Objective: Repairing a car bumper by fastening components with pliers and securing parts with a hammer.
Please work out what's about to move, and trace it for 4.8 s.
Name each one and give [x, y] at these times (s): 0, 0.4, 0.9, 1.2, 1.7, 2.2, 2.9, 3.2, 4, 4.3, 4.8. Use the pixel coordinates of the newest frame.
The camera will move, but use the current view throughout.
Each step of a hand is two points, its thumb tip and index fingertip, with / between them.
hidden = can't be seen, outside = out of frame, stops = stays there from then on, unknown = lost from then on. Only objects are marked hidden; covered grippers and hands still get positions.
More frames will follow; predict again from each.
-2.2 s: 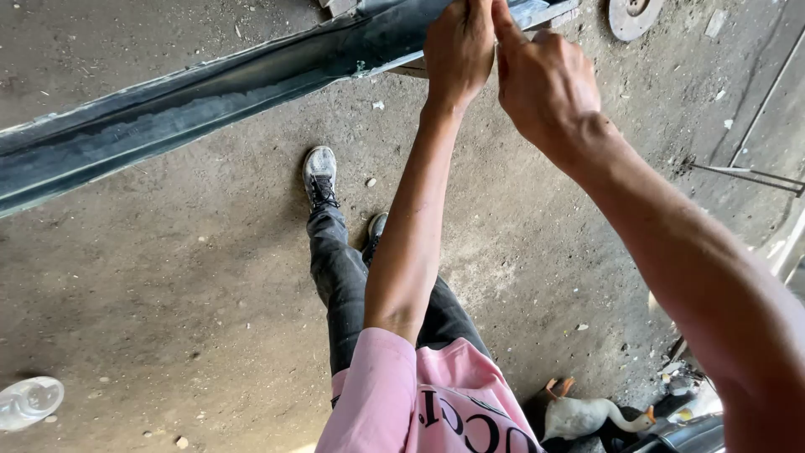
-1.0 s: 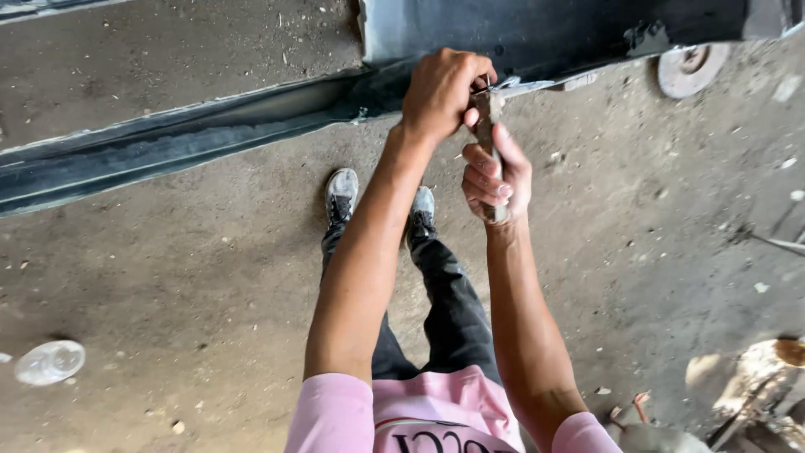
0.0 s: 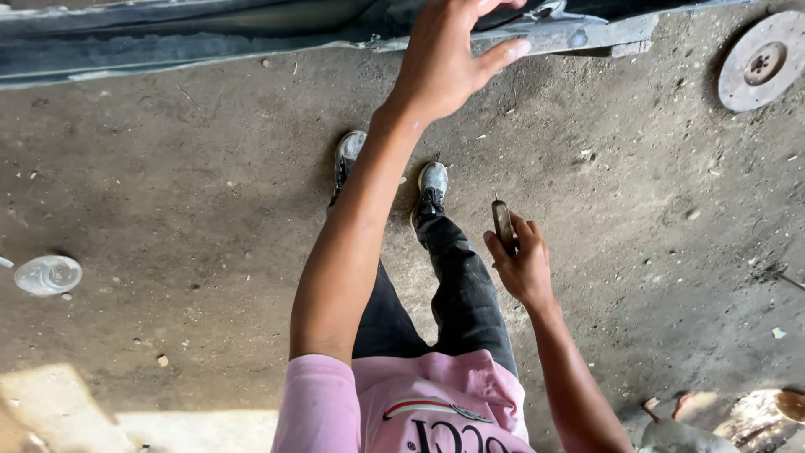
short wooden stick: [503, 228] [487, 236] [251, 257] outside outside outside stops
left hand: [529, 45]/outside [377, 209]/[373, 192] [227, 323]/[229, 317] [99, 359]/[110, 350] outside outside unknown
right hand: [487, 235]/[505, 215] [483, 244]/[494, 215] [274, 241]/[275, 214] outside outside outside unknown

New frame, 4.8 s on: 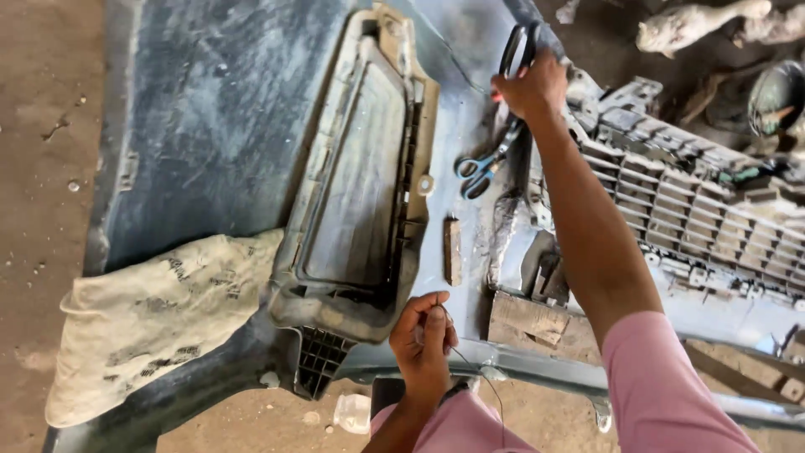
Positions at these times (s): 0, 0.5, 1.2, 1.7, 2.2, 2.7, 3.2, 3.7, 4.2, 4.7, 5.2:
thin metal wire: [483, 375] outside outside hidden hidden hidden outside hidden hidden hidden outside
orange-handled long-nose pliers: [511, 81] outside outside outside outside outside outside outside [768, 452] outside outside
round metal flywheel disc: hidden hidden [790, 389] [790, 389] [790, 389] [790, 389] [790, 389] [796, 388] outside outside outside
left hand: [438, 310]/[445, 299] [638, 359]/[651, 368] outside outside outside outside outside outside outside outside outside
right hand: [497, 82]/[534, 65] outside outside outside outside outside [803, 408]/outside [771, 397]/[787, 384] outside outside outside

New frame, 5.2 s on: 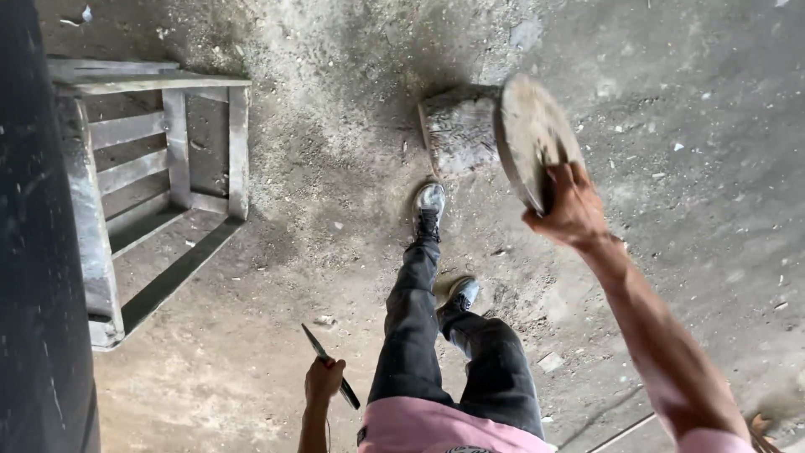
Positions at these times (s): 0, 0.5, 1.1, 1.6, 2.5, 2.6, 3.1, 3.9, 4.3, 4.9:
thin metal wire: [328, 430] [346, 433] hidden hidden [671, 95] [686, 63] [692, 65] hidden hidden hidden
orange-handled long-nose pliers: [328, 364] [334, 375] [406, 243] [423, 164] [610, 117] [623, 108] [579, 167] [471, 162] [480, 161] [480, 161]
round metal flywheel disc: [538, 146] [499, 118] [493, 137] [484, 142] [489, 132] stops
yellow-handled hammer: hidden hidden hidden hidden outside outside outside [512, 94] [522, 105] [522, 105]
left hand: [341, 362]/[331, 363] [345, 361]/[336, 368] [418, 222]/[411, 231] [433, 152]/[418, 151] [646, 36]/[639, 32] [658, 24]/[646, 24] [585, 81]/[579, 87] [467, 157]/[446, 176] [554, 320]/[557, 326] outside
right hand: [534, 214]/[549, 161] [468, 188]/[477, 141] [530, 107]/[557, 99] [525, 169]/[548, 154] outside outside outside [490, 109]/[479, 87] [699, 110]/[692, 88] outside

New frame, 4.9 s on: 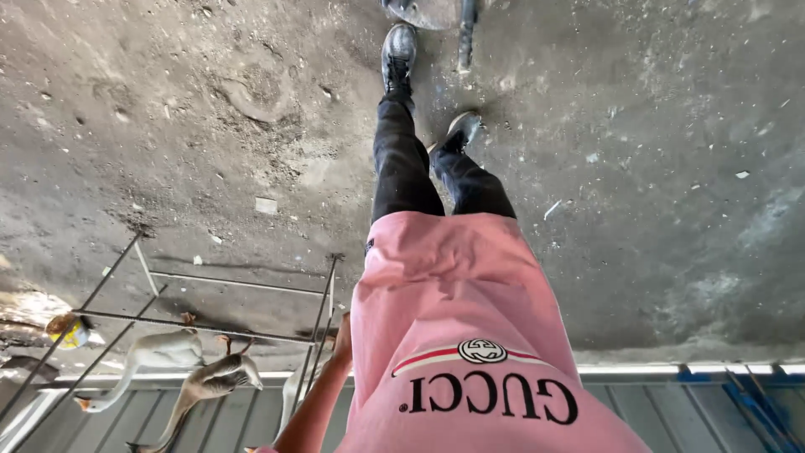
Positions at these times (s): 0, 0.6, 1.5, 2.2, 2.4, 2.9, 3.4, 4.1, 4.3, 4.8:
thin metal wire: hidden hidden [347, 108] [267, 1] [266, 72] [304, 107] hidden hidden hidden [282, 78]
orange-handled long-nose pliers: outside outside outside [443, 0] [438, 61] [436, 81] [438, 99] [423, 110] stops
left hand: [385, 388]/[381, 371] [340, 385]/[342, 358] [380, 58]/[390, 64] outside outside [371, 14]/outside [375, 40]/[391, 35] [364, 52]/[373, 44] [360, 56]/[363, 37] [349, 57]/[352, 20]
right hand: [575, 328]/[581, 320] [588, 316]/[593, 298] [386, 46]/[388, 37] outside [399, 44]/[394, 17] [406, 63]/[415, 23] [406, 78]/[401, 68] [396, 89]/[390, 82] [397, 91]/[390, 87] [389, 89]/[383, 86]

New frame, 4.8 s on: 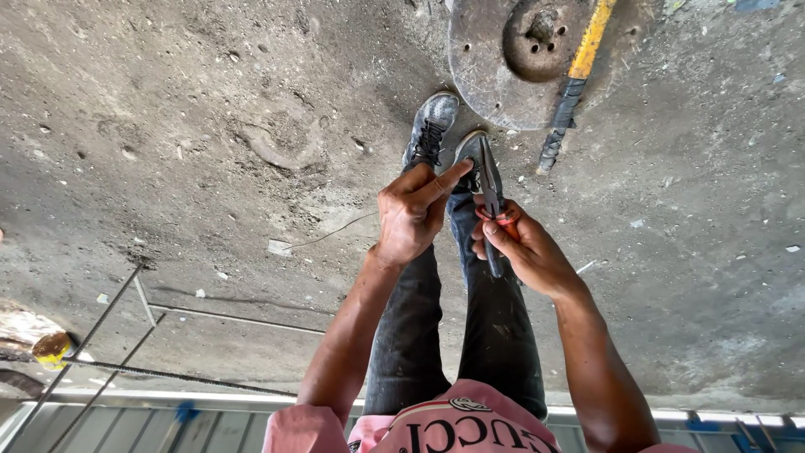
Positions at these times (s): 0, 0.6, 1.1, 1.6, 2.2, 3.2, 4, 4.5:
thin metal wire: [362, 218] [368, 219] [376, 211] [375, 199] [350, 202] [359, 165] [472, 48] [391, 86]
orange-handled long-nose pliers: [496, 209] [497, 207] [500, 203] [498, 203] [482, 186] [492, 156] [505, 87] [515, 82]
left hand: [446, 190]/[464, 160] [458, 180]/[463, 172] [465, 176]/[465, 188] [466, 172]/[455, 177] [449, 159]/[435, 167] [450, 125]/[447, 121] [457, 61]/[462, 55] [460, 39]/[465, 37]
right hand: [488, 224]/[475, 210] [490, 221]/[479, 203] [490, 221]/[488, 203] [485, 218]/[481, 200] [476, 198]/[481, 172] [481, 170]/[486, 148] [497, 113]/[519, 74] [498, 113]/[528, 66]

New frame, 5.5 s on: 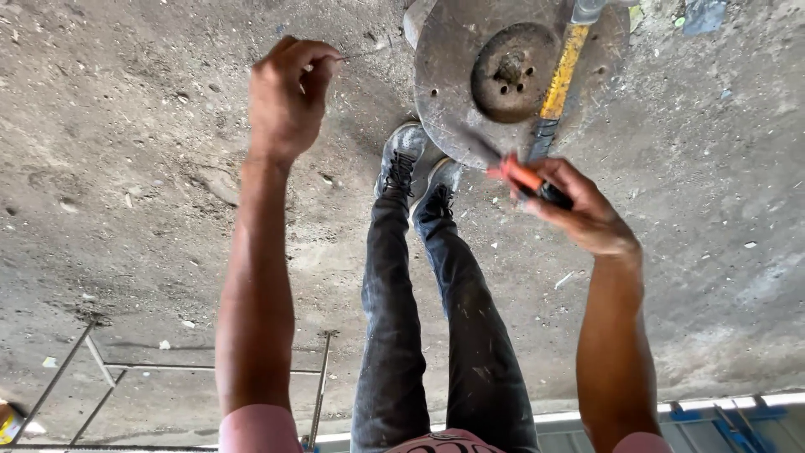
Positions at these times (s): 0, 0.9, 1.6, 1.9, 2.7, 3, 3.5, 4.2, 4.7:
thin metal wire: [352, 55] [352, 166] [358, 169] [359, 167] hidden hidden [351, 172] hidden hidden
orange-handled long-nose pliers: [509, 169] [505, 80] stops
yellow-handled hammer: [553, 104] [601, 90] [520, 124] [524, 124] [526, 138] [549, 153] [519, 136] [514, 138] [513, 130]
left hand: [338, 59]/[347, 68] [414, 95]/[411, 99] [418, 96]/[410, 97] [422, 96]/[414, 96] [422, 93]/[411, 97] [424, 92]/[412, 95] [422, 94]/[409, 99] [405, 112]/[408, 109] [403, 116]/[404, 109]
right hand: [524, 206]/[514, 173] [587, 97]/[601, 77] [510, 128]/[521, 110] [504, 136]/[516, 124] [513, 143]/[525, 146] [512, 155]/[518, 145] [501, 144]/[516, 128] [495, 156]/[510, 157] [497, 160]/[515, 156]

